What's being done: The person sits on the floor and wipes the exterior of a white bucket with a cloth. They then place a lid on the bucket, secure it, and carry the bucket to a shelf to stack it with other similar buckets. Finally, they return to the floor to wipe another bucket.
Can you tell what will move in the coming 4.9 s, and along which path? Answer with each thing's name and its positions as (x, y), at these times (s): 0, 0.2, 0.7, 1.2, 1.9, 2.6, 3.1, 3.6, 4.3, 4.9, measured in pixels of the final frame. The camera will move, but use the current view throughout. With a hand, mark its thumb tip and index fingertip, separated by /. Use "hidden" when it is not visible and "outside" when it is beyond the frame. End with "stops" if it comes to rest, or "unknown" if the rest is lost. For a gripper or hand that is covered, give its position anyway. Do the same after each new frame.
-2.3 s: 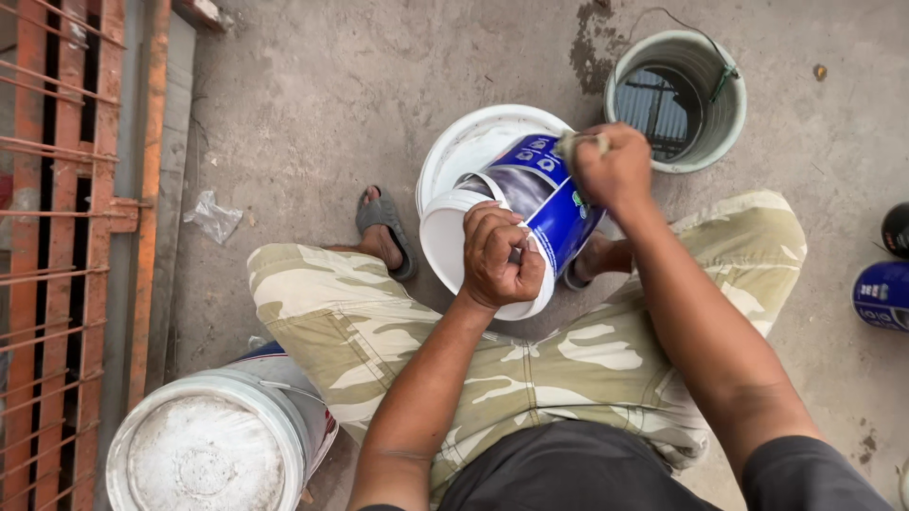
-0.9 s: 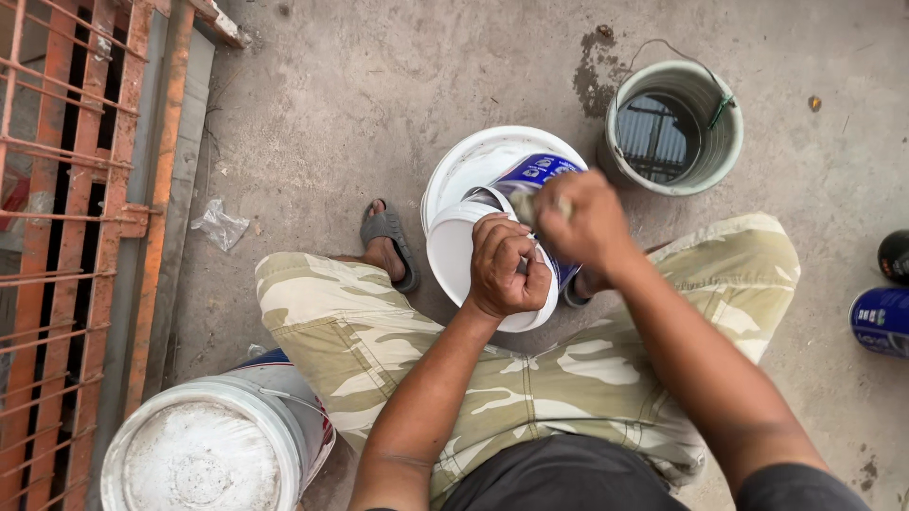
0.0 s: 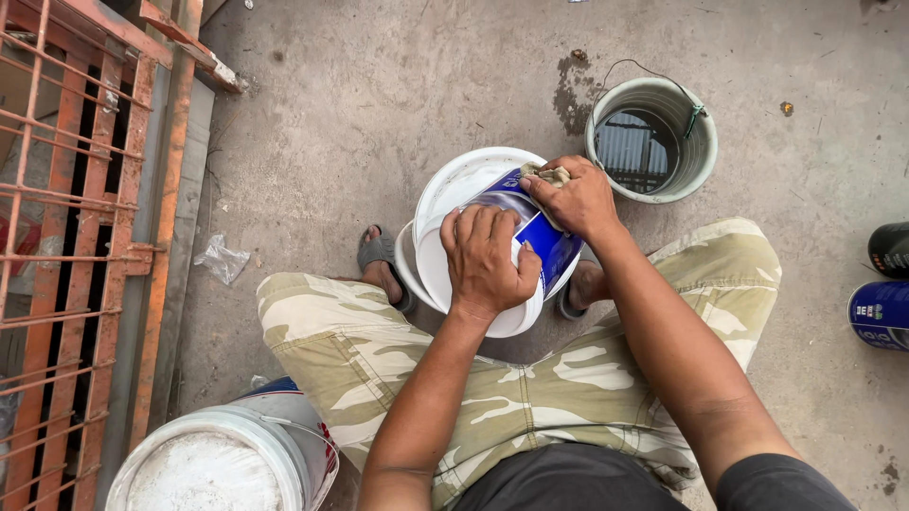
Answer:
small blue paint bucket with white lid: (507, 247) (504, 249) (503, 252) (501, 248) (495, 242) (492, 245) (494, 248) (492, 251) (490, 247) (480, 244)
olive wiping cloth: (548, 179) (552, 179) (552, 182) (568, 193) (516, 226) (505, 228) (508, 224) (536, 207) (561, 184) (551, 187)
left hand: (525, 251)/(517, 225) (530, 250)/(519, 224) (529, 250)/(528, 230) (546, 287)/(544, 275) (533, 281)/(527, 286) (532, 289)/(525, 290) (538, 288)/(534, 289) (531, 284)/(529, 285) (522, 279)/(517, 270) (536, 241)/(525, 230)
right hand: (528, 181)/(542, 172) (532, 182)/(545, 173) (533, 182)/(546, 174) (553, 187)/(563, 184) (514, 225)/(526, 239) (504, 236)/(505, 236) (503, 229)/(505, 226) (531, 188)/(533, 180) (549, 182)/(557, 174) (544, 184)/(546, 181)

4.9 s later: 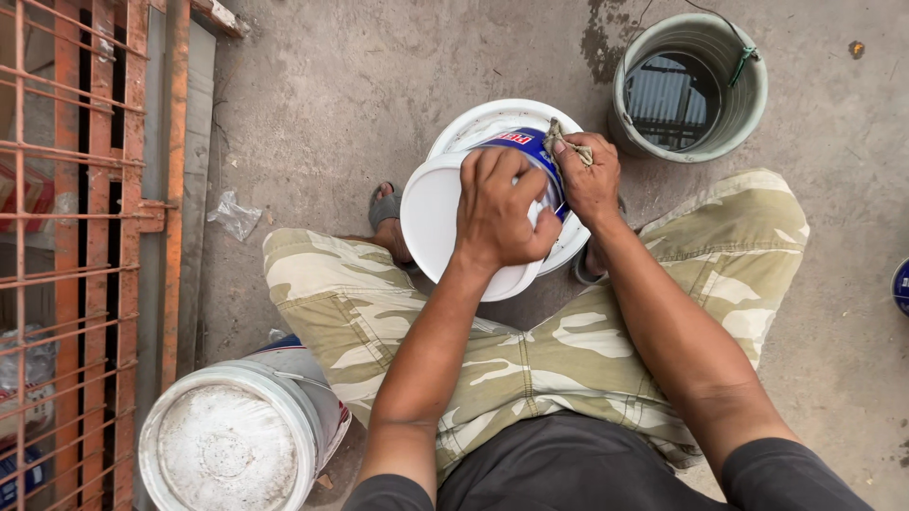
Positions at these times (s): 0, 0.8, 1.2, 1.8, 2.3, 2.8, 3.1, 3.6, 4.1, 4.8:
small blue paint bucket with white lid: (483, 213) (487, 191) stops
olive wiping cloth: (567, 146) (581, 177) (588, 191) (637, 158) (609, 163) (605, 163) (598, 173) stops
left hand: (544, 211)/(531, 199) (574, 167)/(567, 156) (582, 171)/(581, 159) (628, 184)/(623, 164) (593, 207)/(586, 155) (605, 211)/(598, 155) (629, 213)/(613, 154) (645, 204)/(647, 140) (544, 194)/(522, 130) (454, 201)/(424, 153)
right hand: (559, 143)/(562, 139) (562, 162)/(556, 166) (591, 150)/(585, 149) (663, 129)/(628, 135) (633, 143)/(600, 150) (660, 132)/(621, 142) (682, 129)/(634, 138) (736, 123)/(657, 121) (654, 135)/(595, 130) (531, 174)/(519, 151)

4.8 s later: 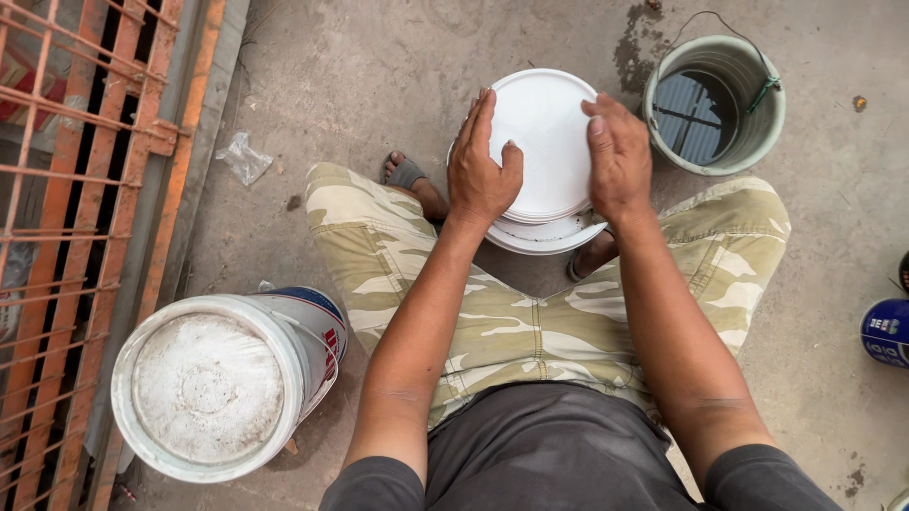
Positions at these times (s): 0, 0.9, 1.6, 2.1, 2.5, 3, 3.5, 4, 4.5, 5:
left hand: (508, 147)/(490, 93) (546, 120)/(516, 61) (546, 103)/(526, 58) (561, 139)/(510, 87) (552, 95)/(548, 57) (555, 107)/(549, 62) (567, 156)/(505, 102) (564, 103)/(526, 46) (555, 106)/(503, 65) (547, 114)/(487, 84)
right hand: (599, 122)/(582, 107) (565, 141)/(587, 100) (563, 145)/(600, 104) (568, 125)/(575, 71) (589, 155)/(604, 117) (588, 149)/(604, 122) (570, 124)/(585, 54) (585, 143)/(618, 105) (582, 136)/(602, 94) (576, 117)/(582, 76)

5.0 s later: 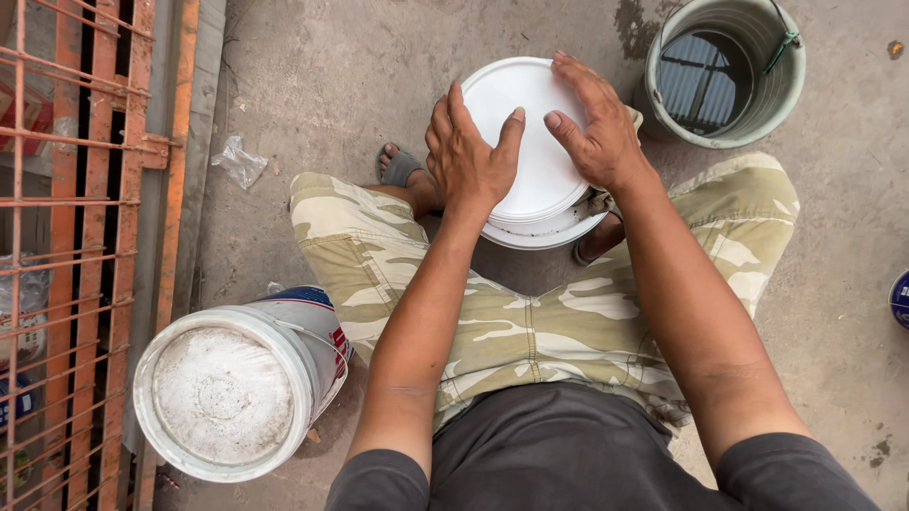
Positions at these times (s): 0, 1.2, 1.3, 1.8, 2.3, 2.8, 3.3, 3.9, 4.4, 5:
left hand: (517, 115)/(454, 84) (501, 120)/(441, 71) (500, 130)/(448, 73) (495, 122)/(475, 93) (510, 106)/(498, 120) (534, 102)/(518, 121) (539, 112)/(519, 124) (525, 114)/(514, 129) (529, 120)/(520, 133) (528, 112)/(521, 123)
right hand: (548, 116)/(555, 68) (570, 98)/(596, 53) (563, 102)/(597, 57) (562, 82)/(583, 65) (550, 94)/(577, 103) (560, 77)/(584, 101) (563, 77)/(587, 105) (564, 82)/(587, 110) (574, 82)/(595, 113) (572, 79)/(593, 110)

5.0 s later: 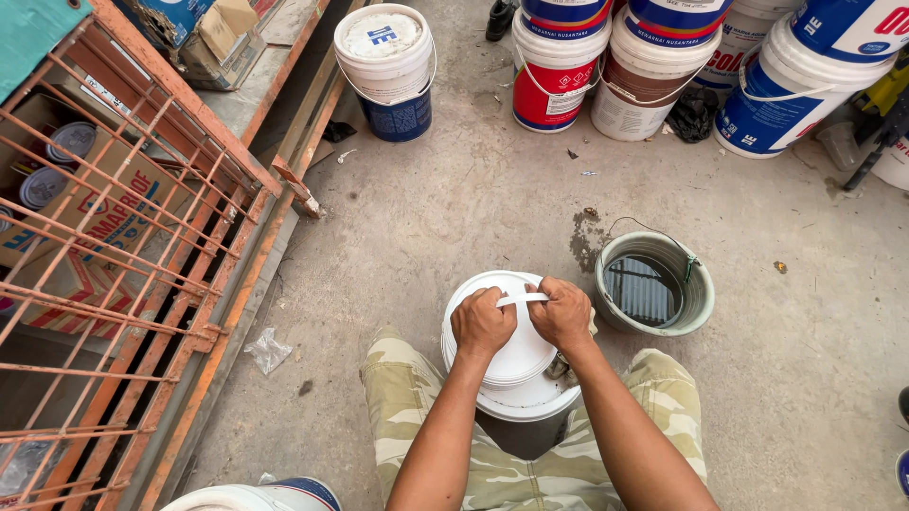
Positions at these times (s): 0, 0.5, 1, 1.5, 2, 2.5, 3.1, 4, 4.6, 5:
small blue paint bucket with white lid: (507, 332) (506, 331) (501, 325) (503, 242) (359, 47) outside outside outside outside outside
left hand: (504, 302)/(500, 309) (501, 303)/(497, 311) (493, 293)/(487, 310) (479, 188)/(473, 211) outside outside outside outside outside outside
right hand: (530, 284)/(546, 302) (531, 290)/(546, 306) (524, 295)/(537, 311) (533, 205)/(546, 221) (431, 2)/(443, 29) outside outside outside outside outside

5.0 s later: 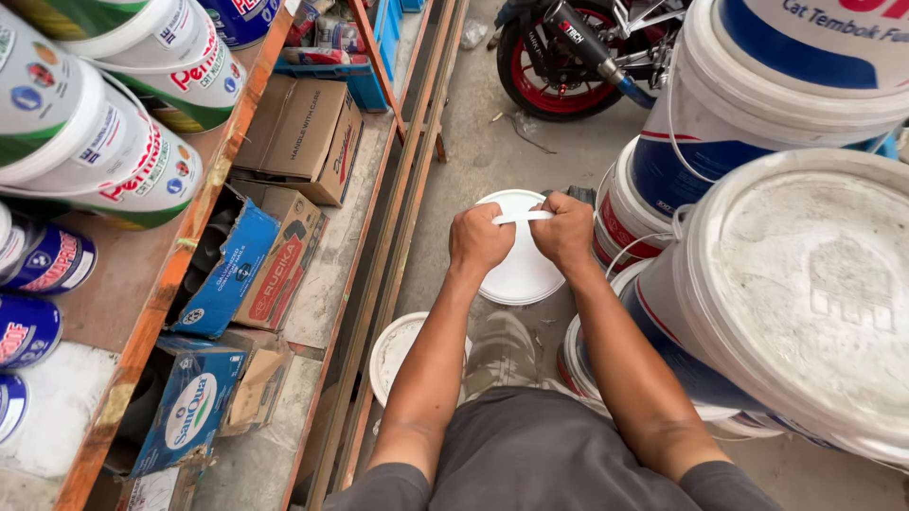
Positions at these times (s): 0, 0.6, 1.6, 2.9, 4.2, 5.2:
small blue paint bucket with white lid: (516, 248) (500, 111) outside outside outside outside
left hand: (502, 217)/(493, 235) (490, 76)/(485, 89) outside outside outside outside
right hand: (538, 205)/(545, 220) (523, 91)/(528, 97) outside outside outside outside

